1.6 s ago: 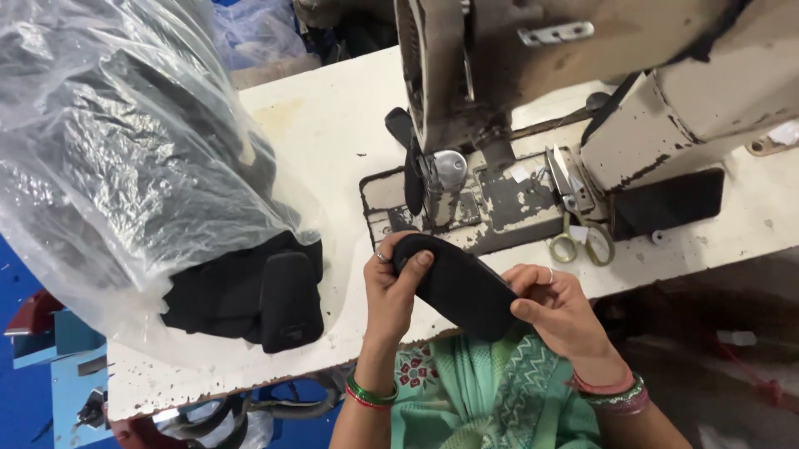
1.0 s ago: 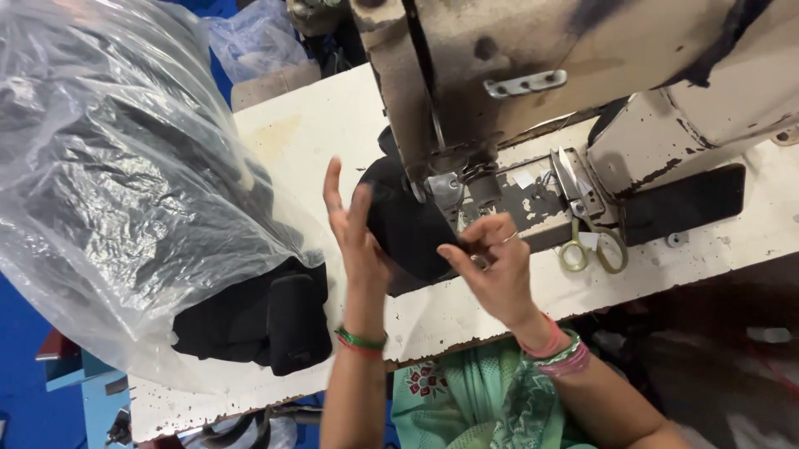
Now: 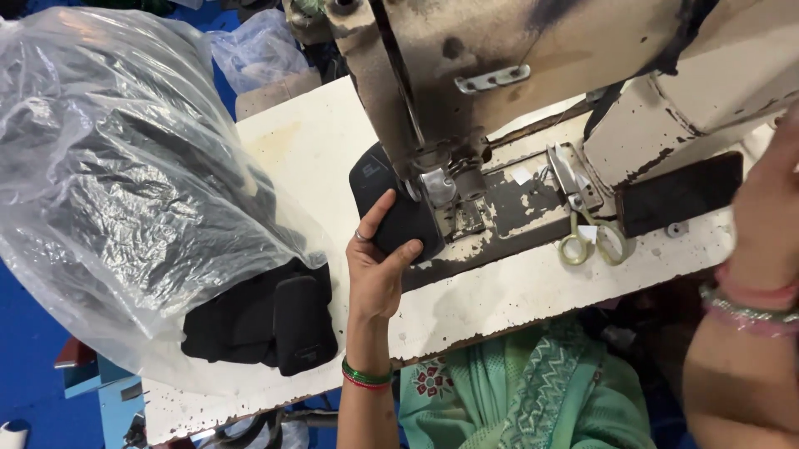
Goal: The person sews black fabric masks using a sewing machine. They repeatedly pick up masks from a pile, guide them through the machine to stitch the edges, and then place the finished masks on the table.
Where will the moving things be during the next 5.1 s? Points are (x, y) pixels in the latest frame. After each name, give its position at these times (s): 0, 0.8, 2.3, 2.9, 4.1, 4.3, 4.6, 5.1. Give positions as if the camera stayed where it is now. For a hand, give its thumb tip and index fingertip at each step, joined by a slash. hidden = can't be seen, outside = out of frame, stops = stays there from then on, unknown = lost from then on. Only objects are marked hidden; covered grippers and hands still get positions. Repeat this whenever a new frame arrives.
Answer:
black fabric mask: (393, 206) (379, 203) (401, 234) (412, 232) (389, 213) stops
black fabric mask: (303, 323) (303, 323) (303, 323) (303, 323) (299, 335) (293, 340) (303, 347) (429, 360)
left hand: (418, 246)/(394, 195) (426, 239)/(379, 191) (385, 255)/(373, 233) (424, 262)/(405, 249) (329, 321)/(293, 315) (311, 364)/(253, 367) (330, 378)/(301, 366) (400, 365)/(394, 343)
right hand: (761, 130)/(770, 117) (494, 287)/(492, 275) (429, 234)/(422, 227) (441, 216)/(462, 212) unknown

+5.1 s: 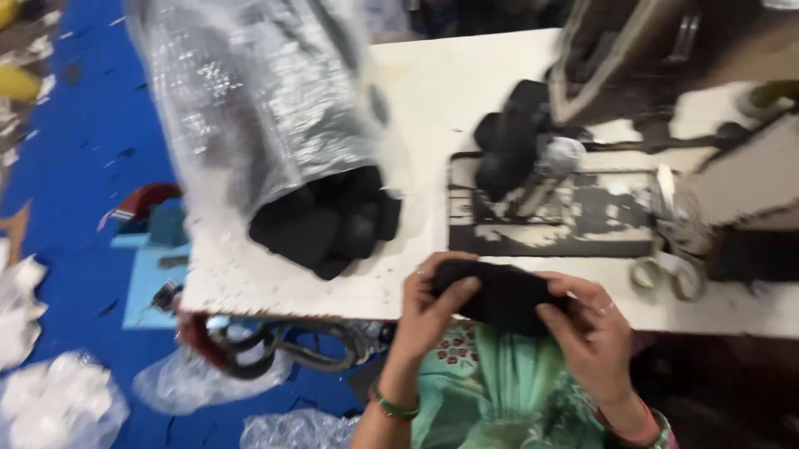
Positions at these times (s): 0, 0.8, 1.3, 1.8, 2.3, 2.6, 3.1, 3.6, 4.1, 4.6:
black fabric mask: (497, 294) (530, 227) (515, 172) (509, 156) (514, 147) (510, 134) (499, 141) (490, 166) (487, 157) (501, 188)
left hand: (476, 285)/(477, 265) (519, 201)/(516, 180) (512, 145)/(491, 104) (508, 188)/(501, 141) (517, 194)/(505, 127) (516, 180)/(505, 114) (519, 196)/(480, 132) (503, 196)/(498, 174) (467, 167)/(421, 137) (475, 215)/(467, 196)
right hand: (541, 309)/(552, 287) (572, 266)/(568, 260) (543, 208)/(559, 211) outside outside (616, 254)/(624, 240) (536, 251)/(540, 238) (519, 201)/(508, 211) (529, 179)/(517, 200) (523, 196)/(518, 188)

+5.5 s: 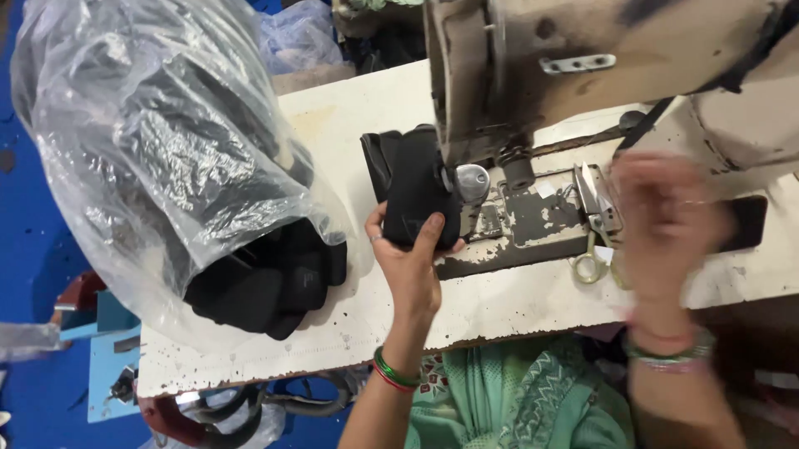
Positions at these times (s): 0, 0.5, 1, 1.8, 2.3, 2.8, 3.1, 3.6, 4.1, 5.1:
black fabric mask: (419, 190) (401, 206) (406, 201) (406, 201) (406, 201) (406, 201) (406, 201) (406, 201) hidden hidden
black fabric mask: (233, 296) (233, 296) (234, 310) (472, 329) (508, 307) (502, 297) (513, 307) (469, 290) (425, 228) (402, 211)
black fabric mask: hidden hidden hidden (392, 410) (374, 401) (361, 395) (352, 314) (391, 285) stops
left hand: (431, 215)/(391, 205) (383, 245)/(343, 224) (247, 330)/(223, 324) (432, 317)/(425, 298) (427, 392)/(395, 342) (370, 403)/(367, 380) (333, 319)/(291, 312) (446, 260)/(444, 240) (413, 180)/(410, 170) (426, 230)/(406, 187)

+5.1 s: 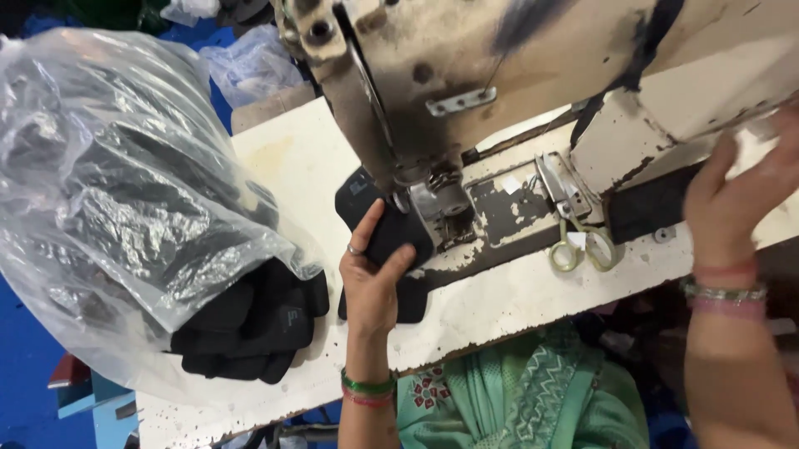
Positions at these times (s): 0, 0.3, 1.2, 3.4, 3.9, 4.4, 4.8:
black fabric mask: (383, 224) (382, 219) (391, 227) (356, 186) (332, 216) (332, 203) (331, 243)
left hand: (405, 244)/(380, 204) (406, 246)/(379, 197) (417, 251)/(383, 217) (354, 178)/(364, 169) (317, 215)/(345, 192) (315, 198)/(339, 183) (309, 245)/(327, 219)
right hand: (747, 132)/(788, 107) (712, 157)/(714, 169) (448, 274)/(445, 261) unknown

